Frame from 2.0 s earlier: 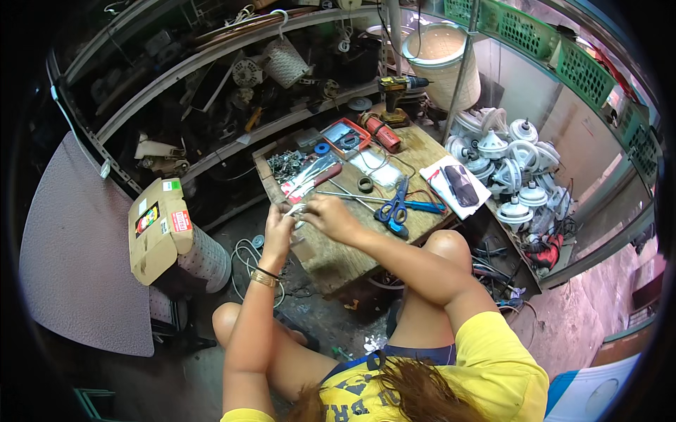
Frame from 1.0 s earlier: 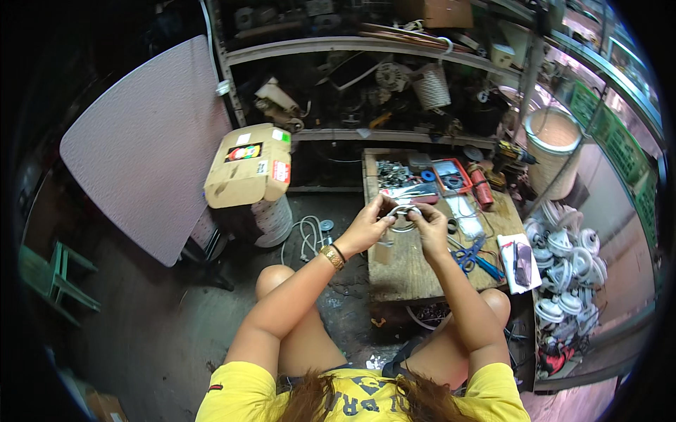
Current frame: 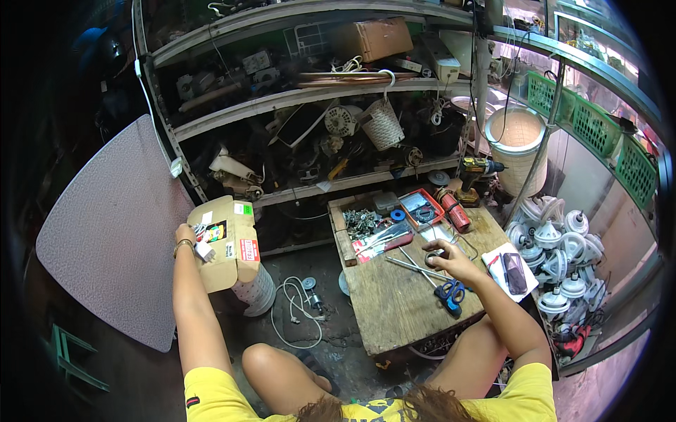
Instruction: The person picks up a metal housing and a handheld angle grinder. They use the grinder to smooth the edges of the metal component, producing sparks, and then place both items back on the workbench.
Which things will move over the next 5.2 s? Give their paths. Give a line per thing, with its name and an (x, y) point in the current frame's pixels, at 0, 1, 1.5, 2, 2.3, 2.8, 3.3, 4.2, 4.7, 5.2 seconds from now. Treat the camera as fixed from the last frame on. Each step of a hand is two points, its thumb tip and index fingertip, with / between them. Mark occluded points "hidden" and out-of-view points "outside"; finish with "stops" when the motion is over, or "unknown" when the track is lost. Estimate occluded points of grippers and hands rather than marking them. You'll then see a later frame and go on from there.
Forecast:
brown cardboard box: (372, 39) (372, 39) (373, 35) (380, 45) (395, 36) (391, 35) (359, 29) hidden hidden hidden
silver metal motor housing: hidden hidden hidden hidden hidden (324, 53) (311, 67) (391, 280) (385, 293) (371, 280)
left hand: (191, 227)/(188, 229) (319, 92)/(319, 83) (327, 64)/(322, 64) (336, 67)/(338, 77) (335, 62)/(345, 67) (311, 51)/(323, 53) (292, 87)/(297, 85) (373, 282)/(380, 263) (369, 291)/(369, 280) (357, 281)/(356, 276)
right hand: (429, 262)/(425, 249) (404, 40)/(415, 46) (382, 28)/(380, 42) (396, 47)/(401, 59) (424, 43)/(431, 59) (424, 42)/(429, 58) (390, 32)/(423, 42) (415, 230)/(407, 219) (464, 269)/(463, 259) (466, 419)/(470, 414)

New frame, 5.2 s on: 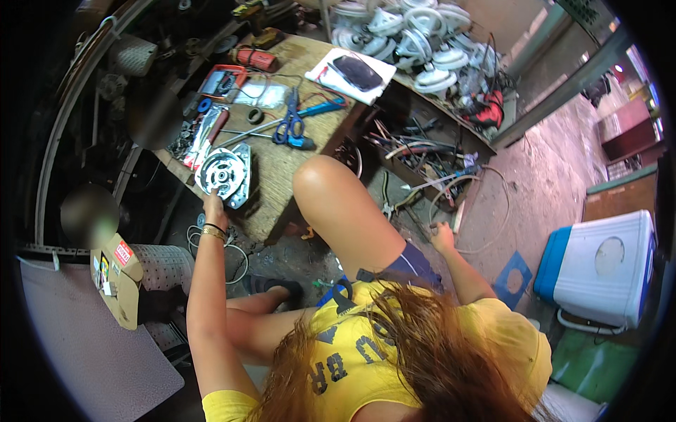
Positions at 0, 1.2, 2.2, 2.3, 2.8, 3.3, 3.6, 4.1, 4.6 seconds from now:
white power strip: (458, 216) (460, 213) (429, 156) stops
yellow-and-black handled pliers: (393, 200) (393, 200) (393, 200) (393, 200) (393, 200) (405, 139) (413, 133) (417, 138) (417, 138)
dark metal hand tool: (418, 222) (418, 222) (418, 222) (418, 222) (418, 222) (418, 222) (418, 222) (406, 205) (388, 204)
left hand: (218, 187)/(216, 183) (212, 198)/(200, 196) (216, 196)/(204, 194) (217, 201)/(203, 199) (227, 201)/(207, 199) (229, 203)/(209, 201) (230, 199)/(210, 197) (233, 202)/(212, 203) (234, 203)/(214, 202)
right hand: (432, 234)/(433, 227) (447, 225)/(457, 226) (407, 150)/(391, 156) (398, 158)/(393, 162) (389, 217)/(379, 203) (415, 148)/(414, 133) (417, 126)/(411, 115) (408, 221)/(415, 205) (392, 218)/(394, 203)

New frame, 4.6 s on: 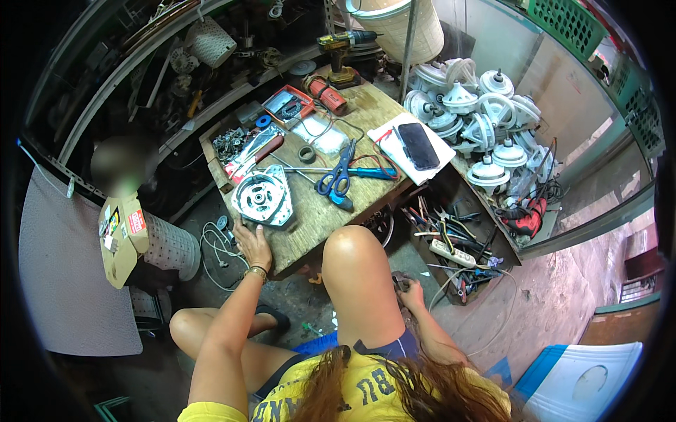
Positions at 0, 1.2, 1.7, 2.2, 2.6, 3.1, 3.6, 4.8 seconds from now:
red angle grinder: (325, 93) (318, 83) (324, 89) (294, 131) (231, 177) (199, 227) (179, 238) (177, 244)
yellow and black cordless drill: (340, 55) (340, 55) (340, 55) (340, 55) (340, 55) (369, 80) (370, 83) (338, 80)
left hand: (257, 228)/(238, 218) (248, 227)/(236, 219) (250, 226)/(237, 219) (223, 198)/(212, 191) (181, 169)/(200, 152) (157, 215)/(174, 202) (142, 228)/(161, 215) (142, 229)/(158, 214)
right hand: (400, 292)/(407, 279) (322, 101)/(337, 79) (330, 110)/(344, 96) (305, 166)/(318, 144) (289, 173)/(291, 138) (378, 97)/(382, 78) (377, 86)/(372, 76) (343, 85)/(338, 76)

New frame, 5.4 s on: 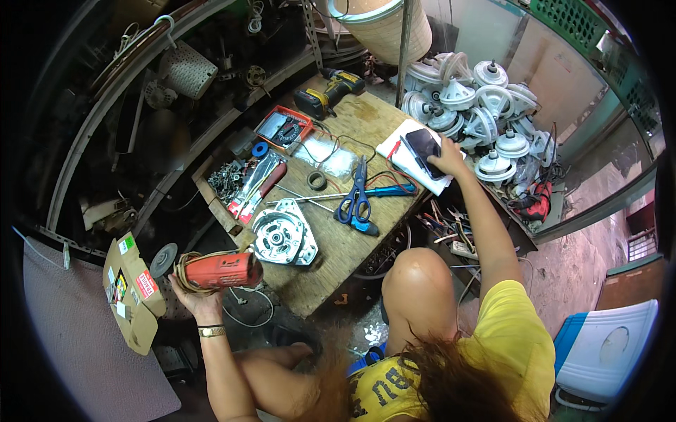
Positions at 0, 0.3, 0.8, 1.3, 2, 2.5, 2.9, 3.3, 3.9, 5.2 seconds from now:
red angle grinder: (212, 271) (212, 278) (213, 270) (224, 273) (228, 276) (227, 282) (210, 274) (202, 287) (205, 278) (207, 281)
left hand: (170, 274)/(185, 257) (168, 284)/(181, 267) (170, 274)/(183, 258) (169, 278)/(186, 251) (173, 281)/(189, 247) (167, 292)/(178, 258) (160, 294)/(169, 261) (155, 300)/(168, 267) (168, 291)/(174, 257) (159, 307)/(167, 269)
right hand: (431, 159)/(443, 133) (426, 167)/(436, 133) (430, 160)/(436, 124) (255, 256)/(257, 249) (280, 283)/(276, 264) (273, 261)/(262, 235) (281, 314)/(286, 306) (336, 259)/(333, 249) (265, 293)/(248, 257) (258, 259)/(251, 277)

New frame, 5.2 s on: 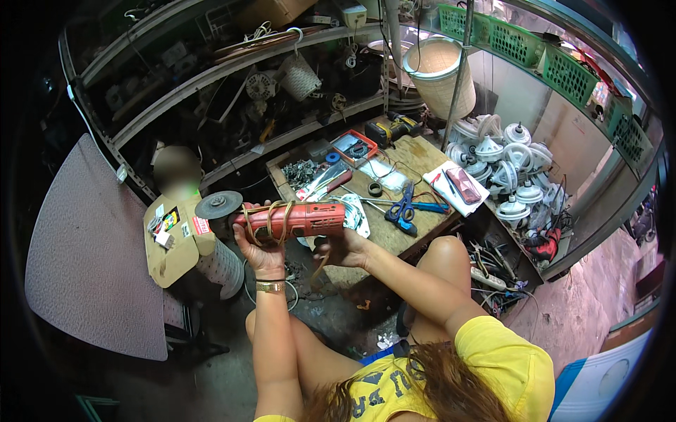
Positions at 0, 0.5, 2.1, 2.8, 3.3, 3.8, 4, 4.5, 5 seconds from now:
red angle grinder: (283, 222) (264, 221) (248, 243) (253, 253) (254, 256) (239, 247) (219, 233) (204, 226) (205, 233)
left hand: (230, 228)/(248, 204) (213, 233)/(232, 213) (203, 242)/(215, 226) (238, 246)/(238, 230) (263, 241)/(241, 224) (212, 233)/(216, 229) (188, 240)/(198, 223) (185, 233)/(190, 212) (187, 240)/(206, 210)
right hand: (326, 222)/(316, 233) (342, 224)/(339, 231) (306, 260)/(296, 255) (282, 230)/(279, 237) (327, 186)/(314, 191) (379, 223)/(372, 227) (451, 167)/(443, 174) (488, 173)/(490, 173) (484, 292)/(484, 281)

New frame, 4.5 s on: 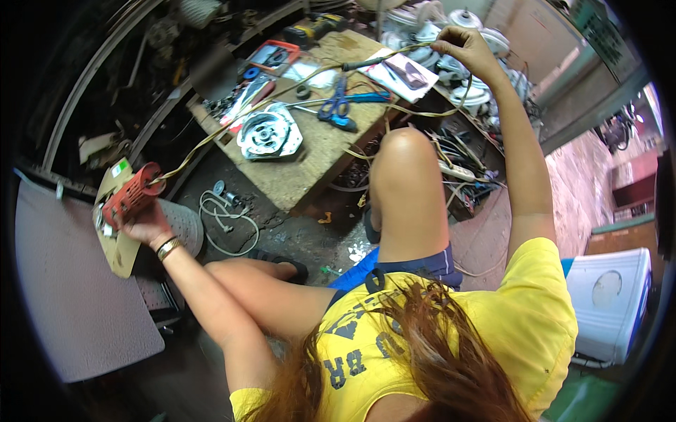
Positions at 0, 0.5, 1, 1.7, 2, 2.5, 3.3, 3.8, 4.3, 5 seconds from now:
red angle grinder: (131, 197) (134, 204) (151, 205) (175, 182) (182, 178) (178, 177) (205, 144) (271, 82) (307, 73) (304, 83)
left hand: (115, 215)/(116, 190) (119, 220)/(128, 180) (127, 211)/(139, 189) (158, 178)/(167, 164) (167, 172)/(174, 161) (164, 174)/(177, 165) (202, 136)/(200, 134) (251, 86)/(253, 81) (319, 128)/(307, 129) (318, 134)/(325, 147)
right hand: (427, 45)/(430, 47) (450, 184)/(448, 172) (410, 157)/(418, 162) (465, 165)/(471, 168) (462, 171)/(466, 168) (459, 170)/(461, 168) (356, 100)/(354, 96) (256, 89)/(260, 79) (294, 68)/(297, 69) (292, 83)/(296, 80)

